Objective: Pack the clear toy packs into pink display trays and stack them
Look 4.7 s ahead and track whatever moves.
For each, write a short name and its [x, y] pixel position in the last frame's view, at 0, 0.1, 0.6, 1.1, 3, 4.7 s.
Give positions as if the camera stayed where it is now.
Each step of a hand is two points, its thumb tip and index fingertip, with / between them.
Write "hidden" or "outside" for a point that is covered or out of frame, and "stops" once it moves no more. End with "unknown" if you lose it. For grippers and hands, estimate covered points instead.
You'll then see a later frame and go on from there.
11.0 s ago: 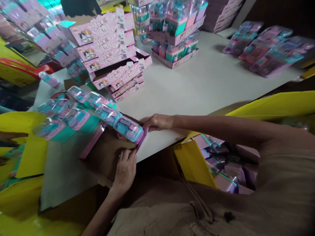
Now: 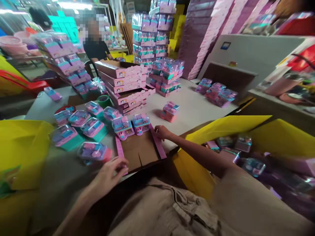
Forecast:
pink cardboard display tray: [139, 147] [140, 144] [136, 148] [137, 147] [143, 142] [142, 153]
clear toy pack with pink base: [170, 111] [170, 111] [170, 111] [170, 111] [164, 116] [140, 140]
left hand: [126, 167]/[128, 167] [148, 156]/[149, 157] [159, 146]/[158, 147] [160, 147]/[160, 146] [142, 141]/[142, 131] [145, 147]/[133, 136]
right hand: [153, 133]/[154, 134] [154, 134]/[153, 134] [150, 125]/[151, 127] [145, 122]/[147, 124] [168, 111]/[165, 98] [156, 138]/[156, 137]

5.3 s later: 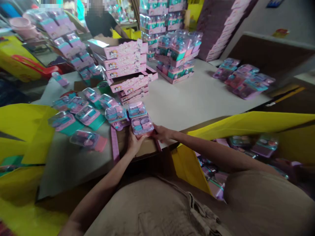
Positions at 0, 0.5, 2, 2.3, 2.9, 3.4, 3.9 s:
clear toy pack with pink base: [142, 127] [139, 128] [135, 136] [135, 136] [135, 136] [138, 131] [136, 128]
clear toy pack with pink base: [89, 140] [88, 142] [101, 128] [117, 132] [116, 136] stops
left hand: [148, 134]/[134, 123] [73, 145]/[71, 133] [102, 142]/[96, 134] [112, 148]/[116, 144] [108, 141]/[96, 133] [116, 140]/[104, 125] [115, 155]/[114, 144]
right hand: [152, 137]/[148, 128] [146, 136]/[142, 129] [92, 136]/[94, 101] [120, 138]/[103, 123] [116, 136]/[106, 120] [137, 127]/[137, 110] [154, 141]/[151, 134]

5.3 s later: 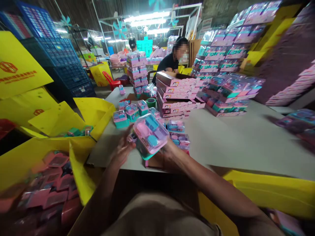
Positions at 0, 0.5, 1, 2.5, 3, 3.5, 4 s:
pink cardboard display tray: [162, 159] [162, 159] [162, 159] [162, 159] [162, 159] [169, 162] [168, 160]
clear toy pack with teal base: [150, 136] [159, 151] [182, 158] stops
clear toy pack with teal base: [121, 119] [121, 119] [121, 119] [120, 120] [136, 128] [158, 154] [157, 154]
left hand: [134, 142]/[136, 129] [151, 162]/[148, 140] [172, 168]/[168, 151] [126, 118]/[119, 113] [141, 139]/[132, 124] [149, 163]/[149, 157] [149, 166]/[148, 153]
right hand: [148, 128]/[141, 129] [180, 146]/[164, 141] [190, 164]/[183, 142] [197, 152]/[189, 148] [139, 127]/[141, 120] [165, 163]/[154, 146] [154, 162]/[145, 148]

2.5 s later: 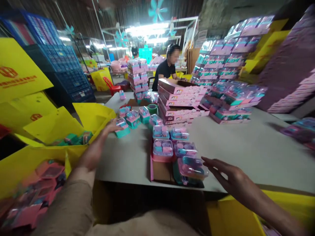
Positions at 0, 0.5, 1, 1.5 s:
pink cardboard display tray: [167, 170] [167, 170] [174, 173] [174, 171]
clear toy pack with teal base: [121, 127] [140, 141] [163, 169] [161, 167]
left hand: [128, 125]/[120, 120] [147, 152]/[137, 135] [153, 175]/[152, 168] [153, 180]/[151, 164]
right hand: [209, 167]/[199, 161] [145, 139]/[146, 130] [172, 178]/[159, 157] [158, 175]/[149, 158]

